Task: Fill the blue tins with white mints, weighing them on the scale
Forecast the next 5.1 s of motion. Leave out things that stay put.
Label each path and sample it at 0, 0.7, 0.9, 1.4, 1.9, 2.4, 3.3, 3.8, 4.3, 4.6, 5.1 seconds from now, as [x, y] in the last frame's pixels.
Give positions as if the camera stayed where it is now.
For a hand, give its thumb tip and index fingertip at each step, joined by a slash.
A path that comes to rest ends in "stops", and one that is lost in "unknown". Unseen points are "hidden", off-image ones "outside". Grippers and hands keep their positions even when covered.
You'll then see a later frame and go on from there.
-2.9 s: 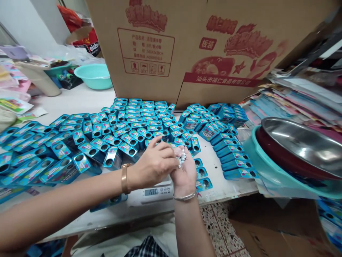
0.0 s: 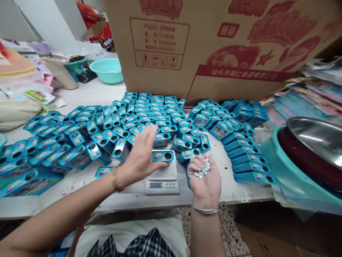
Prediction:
blue tin: [162, 157] [157, 155] [157, 155] [163, 153] [181, 150] [179, 151] [175, 148] [173, 147] [166, 155] stops
handful of white mints: [203, 169] [191, 152] [190, 152] [189, 162] [182, 158] [179, 159] [176, 156] [178, 157] [201, 161] [213, 166] [219, 171]
left hand: [163, 161]/[157, 131] [119, 175]/[106, 147] [142, 174]/[138, 147] [160, 159]/[163, 148] [170, 150]/[187, 144] [167, 151]/[186, 145] [159, 148]/[178, 142] [165, 152]/[175, 140] [161, 160]/[159, 150] [153, 179]/[148, 161] [170, 235]/[172, 236]
right hand: [206, 156]/[208, 161] [196, 139]/[194, 144] [195, 139]/[193, 143] [196, 151]/[194, 151] [185, 148]/[186, 146] [183, 147]/[184, 147] [179, 146]/[179, 144] [183, 147]/[183, 144] [205, 152]/[207, 150] [216, 153]/[219, 153] [223, 159]/[227, 158]

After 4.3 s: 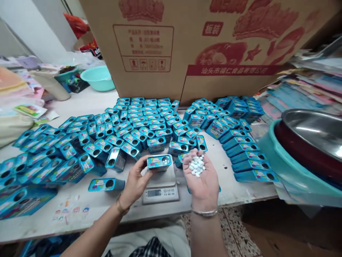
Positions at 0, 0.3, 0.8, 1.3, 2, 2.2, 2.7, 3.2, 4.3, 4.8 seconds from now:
handful of white mints: [197, 166] [209, 170] [216, 174] [215, 173] [215, 172] [200, 165] [178, 154] [182, 157] [195, 159] [195, 163]
left hand: [156, 168]/[153, 157] [147, 190]/[139, 171] [169, 250]/[170, 251] [173, 209]/[179, 197] [176, 186]/[181, 185] [165, 163]/[169, 155] [172, 162]/[172, 158] [173, 162]/[173, 163] [153, 155]/[154, 145] [158, 173]/[159, 161]
right hand: [200, 155]/[202, 153] [211, 156]/[214, 156] [219, 162]/[223, 160] [219, 159]/[221, 160] [217, 158]/[220, 160] [204, 152]/[206, 154] [181, 141]/[181, 143] [184, 143]/[183, 145] [200, 148]/[203, 148] [196, 153]/[200, 151]

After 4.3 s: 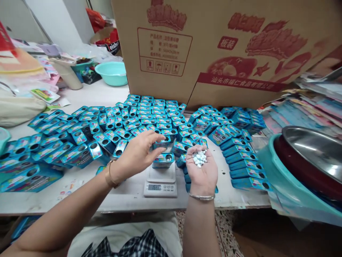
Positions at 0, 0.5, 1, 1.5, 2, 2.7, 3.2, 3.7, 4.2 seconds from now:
blue tin: [163, 160] [163, 162] [38, 191] [49, 182] stops
blue tin: [100, 171] [100, 171] [100, 171] [100, 171] [141, 166] [163, 160] stops
handful of white mints: [199, 158] [199, 162] [186, 161] [190, 165] [201, 169] [198, 160] [192, 155] [190, 157] [189, 157]
left hand: [164, 148]/[165, 140] [163, 167]/[165, 156] [42, 191]/[36, 180] [84, 185]/[71, 166] [143, 171]/[143, 160] [129, 167]/[108, 140] [141, 171]/[133, 147] [166, 165]/[167, 149] [185, 159]/[187, 158]
right hand: [205, 149]/[208, 149] [201, 153]/[205, 152] [187, 153]/[191, 150] [192, 155]/[194, 154] [205, 157]/[207, 158] [202, 149]/[202, 150] [196, 144]/[195, 146] [197, 146]/[196, 148] [193, 147]/[193, 148]

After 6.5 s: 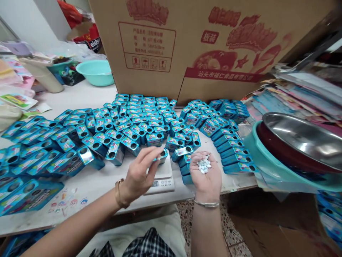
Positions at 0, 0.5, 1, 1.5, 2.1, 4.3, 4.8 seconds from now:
blue tin: [161, 156] [161, 156] [156, 157] [116, 168] [52, 186] stops
handful of white mints: [204, 165] [205, 165] [196, 161] [176, 156] [197, 159] [259, 194] [291, 224]
left hand: [157, 164]/[165, 151] [118, 148]/[105, 129] [149, 163]/[145, 143] [168, 158]/[169, 157] [150, 147]/[149, 137] [157, 175]/[150, 152] [252, 175]/[255, 150]
right hand: [206, 154]/[210, 156] [206, 154]/[210, 154] [196, 148]/[200, 151] [179, 144]/[178, 145] [199, 149]/[202, 149] [263, 182]/[267, 186] [301, 214]/[303, 218]

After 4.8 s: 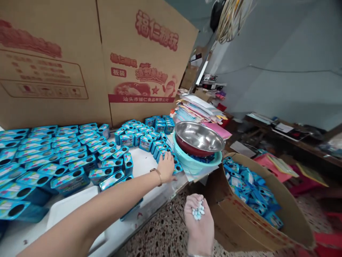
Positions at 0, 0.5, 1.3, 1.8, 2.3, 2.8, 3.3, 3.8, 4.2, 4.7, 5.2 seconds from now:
blue tin: hidden hidden [68, 182] [70, 206] [64, 208] stops
blue tin: hidden hidden [64, 198] [66, 225] [63, 227] [63, 227] outside outside outside stops
blue tin: [176, 169] [177, 171] [63, 220] [63, 245] [57, 249] [58, 250] outside outside outside stops
handful of white mints: [198, 211] [199, 209] [173, 206] [147, 203] [134, 199] [130, 198] [118, 200] [102, 194] [94, 188] [84, 186] [98, 179]
left hand: [178, 178]/[175, 156] [174, 178]/[177, 161] [52, 242]/[71, 192] outside/[71, 211] outside/[68, 215] outside/[61, 234] outside outside outside [12, 235]/[35, 210] [84, 192]/[91, 190]
right hand: [200, 198]/[203, 200] [200, 197]/[204, 199] [175, 193]/[180, 192] [147, 187]/[151, 188] [134, 184]/[138, 185] [129, 185]/[134, 185] [119, 184]/[122, 186] [103, 179]/[104, 181] [99, 170]/[97, 174] [92, 167]/[88, 171] [102, 164]/[98, 167]

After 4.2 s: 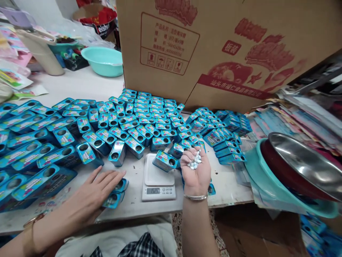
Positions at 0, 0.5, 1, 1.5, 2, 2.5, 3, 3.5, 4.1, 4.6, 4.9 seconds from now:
blue tin: [165, 161] [165, 161] [165, 161] [165, 161] [165, 161] [165, 161] [165, 161] [145, 153] [53, 191] stops
blue tin: [112, 200] [112, 200] [112, 200] [112, 200] [112, 200] [112, 200] [112, 200] [112, 200] [112, 200] [109, 200] [110, 215]
handful of white mints: [194, 161] [188, 156] [198, 155] [195, 156] [205, 160] [197, 160] [195, 159] [208, 166] [192, 165] [198, 168] [198, 168]
left hand: [99, 200]/[124, 175] [164, 169]/[170, 158] [190, 162]/[192, 162] [191, 160]/[193, 161] [180, 143]/[179, 146] [170, 154]/[174, 150] [181, 155]/[187, 148] [142, 161]/[142, 151] [58, 196]/[46, 183] [101, 212]/[110, 195] [100, 224]/[111, 210]
right hand: [200, 148]/[200, 151] [196, 143]/[194, 146] [203, 144]/[200, 146] [199, 146]/[200, 148] [209, 150]/[213, 152] [204, 149]/[206, 151] [201, 149]/[203, 149] [211, 158]/[215, 155] [197, 156]/[198, 155] [203, 161]/[204, 159] [203, 160]/[204, 159]

